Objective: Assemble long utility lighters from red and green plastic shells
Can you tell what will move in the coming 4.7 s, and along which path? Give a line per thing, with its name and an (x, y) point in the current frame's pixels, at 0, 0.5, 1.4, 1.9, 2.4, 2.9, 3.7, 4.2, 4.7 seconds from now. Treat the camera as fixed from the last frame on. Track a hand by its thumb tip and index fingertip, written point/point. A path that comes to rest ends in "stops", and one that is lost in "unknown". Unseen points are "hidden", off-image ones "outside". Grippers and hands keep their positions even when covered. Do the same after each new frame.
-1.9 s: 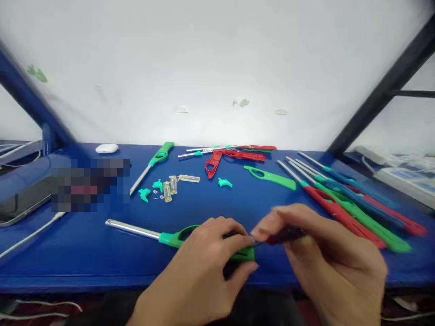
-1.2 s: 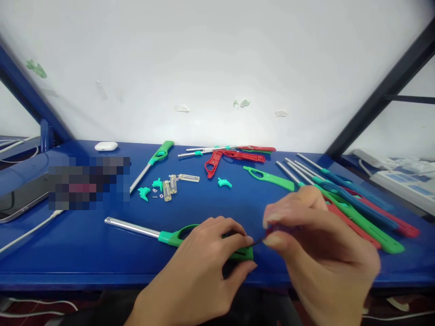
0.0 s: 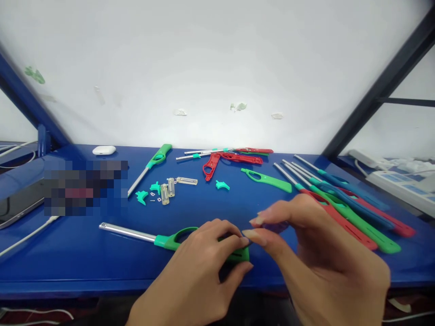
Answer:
green utility lighter: (176, 242) (170, 246) (269, 191) (366, 200) (375, 191) stops
small screwdriver with red and clear handle: (268, 227) (281, 209) (239, 216) stops
red lighter shell half: (235, 158) (235, 158) (235, 158) (235, 158) (235, 158) (235, 158) (223, 153) (180, 204) (185, 220)
left hand: (245, 259)/(253, 251) (244, 265)/(254, 256) (117, 206)/(116, 193) unknown
right hand: (255, 225)/(259, 228) (298, 212)/(301, 209) (310, 223)/(302, 205) (384, 220)/(387, 215) (396, 212)/(387, 210) (239, 167)/(236, 157) (231, 161)/(223, 155) (200, 212)/(191, 204) (193, 217)/(187, 211)

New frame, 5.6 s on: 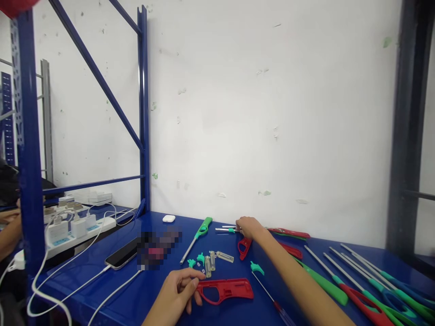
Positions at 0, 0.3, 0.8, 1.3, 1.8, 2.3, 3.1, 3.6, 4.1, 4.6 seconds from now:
red lighter shell half: (225, 290) (225, 288) (227, 285) (233, 296) (222, 288) stops
metal nozzle tube with teal collar and wires: (234, 231) (234, 231) (235, 205) (225, 234) (209, 264) (198, 272) (188, 277) (191, 278) (191, 281) (190, 288)
left hand: (204, 273)/(206, 279) (202, 272)/(204, 280) (206, 272)/(207, 285) (211, 294)/(215, 291) (200, 279)/(205, 256) (199, 274)/(212, 265) (195, 274)/(201, 273) (199, 279)/(201, 282) (200, 281)/(202, 284) (201, 286)/(202, 293)

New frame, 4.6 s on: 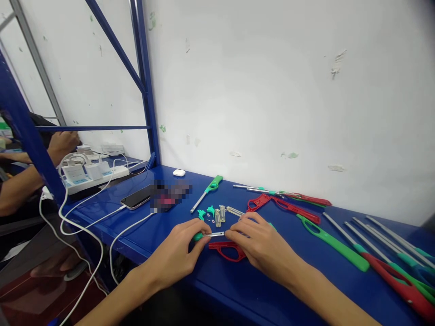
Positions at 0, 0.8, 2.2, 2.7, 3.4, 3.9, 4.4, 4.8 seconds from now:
metal nozzle tube with teal collar and wires: (198, 237) (191, 246) (190, 238) (191, 238) (195, 237) stops
teal plastic trigger: (201, 214) (201, 214) (201, 214) (201, 214) (201, 219) (204, 219) (207, 218) (213, 219)
left hand: (210, 235)/(211, 240) (197, 245)/(197, 253) (193, 237)/(194, 247) (200, 233)/(202, 234) (197, 225)/(205, 226) (194, 222)/(196, 229) (204, 217)/(204, 220) (208, 221)/(206, 224)
right hand: (238, 234)/(226, 237) (222, 255)/(213, 251) (231, 239)/(230, 243) (241, 218)/(235, 219) (235, 227)/(236, 233) (228, 244)/(238, 246) (230, 236)/(235, 240) (229, 235)/(234, 238)

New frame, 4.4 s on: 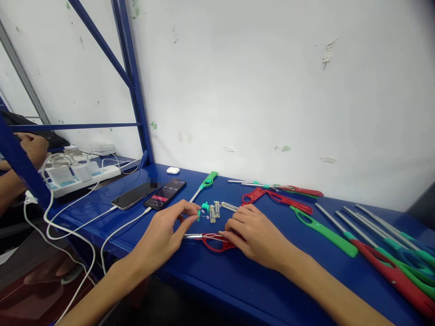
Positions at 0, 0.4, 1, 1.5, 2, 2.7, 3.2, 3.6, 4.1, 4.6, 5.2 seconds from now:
teal plastic trigger: (198, 216) (204, 216) (196, 213) (195, 216) (195, 216) (212, 229) (216, 233) (216, 229) (207, 235) (211, 232) (211, 232)
left hand: (196, 215)/(197, 217) (201, 218)/(199, 221) (196, 215)/(204, 211) (197, 217)/(204, 215) (198, 219)/(203, 216) (211, 231)/(209, 238) (212, 237)/(211, 242) (211, 233)/(209, 240) (206, 225)/(209, 221) (206, 224)/(212, 225) (205, 224)/(211, 226)
right hand: (223, 231)/(229, 235) (223, 231)/(228, 234) (223, 234)/(225, 233) (233, 216)/(234, 217) (261, 199)/(271, 208) (228, 241)/(240, 244) (230, 235)/(238, 241) (230, 232)/(238, 239) (229, 233)/(235, 237) (230, 234)/(233, 239) (225, 233)/(226, 236)

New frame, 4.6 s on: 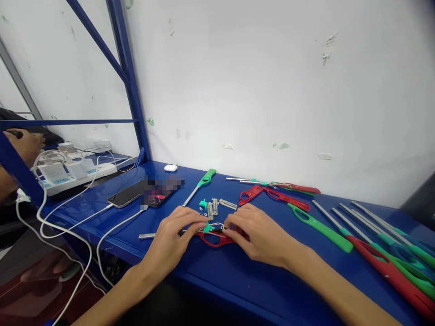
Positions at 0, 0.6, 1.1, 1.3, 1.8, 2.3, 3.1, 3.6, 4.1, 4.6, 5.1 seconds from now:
metal nozzle tube with teal collar and wires: (181, 233) (181, 233) (181, 233) (181, 233) (181, 233) (181, 233) (181, 233) (181, 233) (181, 233) (181, 233) (156, 242)
teal plastic trigger: (208, 229) (209, 230) (209, 226) (210, 227) (212, 228) (212, 230) (210, 230) (210, 233) (211, 234) (214, 232) (215, 235)
left hand: (203, 222)/(210, 222) (202, 221)/(209, 224) (204, 224)/(210, 221) (205, 225)/(209, 224) (204, 227)/(210, 227) (205, 231)/(212, 231) (202, 229)/(213, 224) (194, 230)/(213, 229) (195, 231)/(213, 231) (198, 229)/(214, 226) (203, 231)/(217, 228)
right hand: (227, 231)/(230, 236) (223, 230)/(223, 234) (224, 222)/(224, 229) (223, 223)/(224, 231) (222, 223)/(225, 233) (222, 222)/(226, 233) (220, 226)/(227, 237) (218, 231)/(227, 241) (218, 232)/(226, 241) (217, 232)/(224, 236) (220, 237)/(226, 239)

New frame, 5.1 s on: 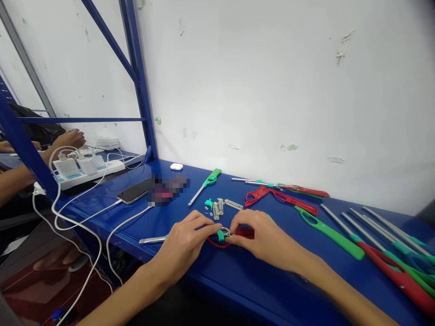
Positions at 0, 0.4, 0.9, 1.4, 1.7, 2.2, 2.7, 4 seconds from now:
left hand: (210, 230)/(224, 228) (214, 233)/(226, 227) (215, 233)/(228, 226) (215, 233)/(229, 228) (217, 234)/(229, 227) (210, 231)/(213, 235) (211, 229)/(215, 233) (215, 231)/(221, 233)
right hand: (227, 237)/(233, 239) (228, 238)/(235, 239) (224, 244)/(224, 232) (224, 241)/(221, 235) (225, 238)/(222, 233) (225, 238)/(223, 233) (227, 237)/(226, 233) (228, 236)/(230, 233)

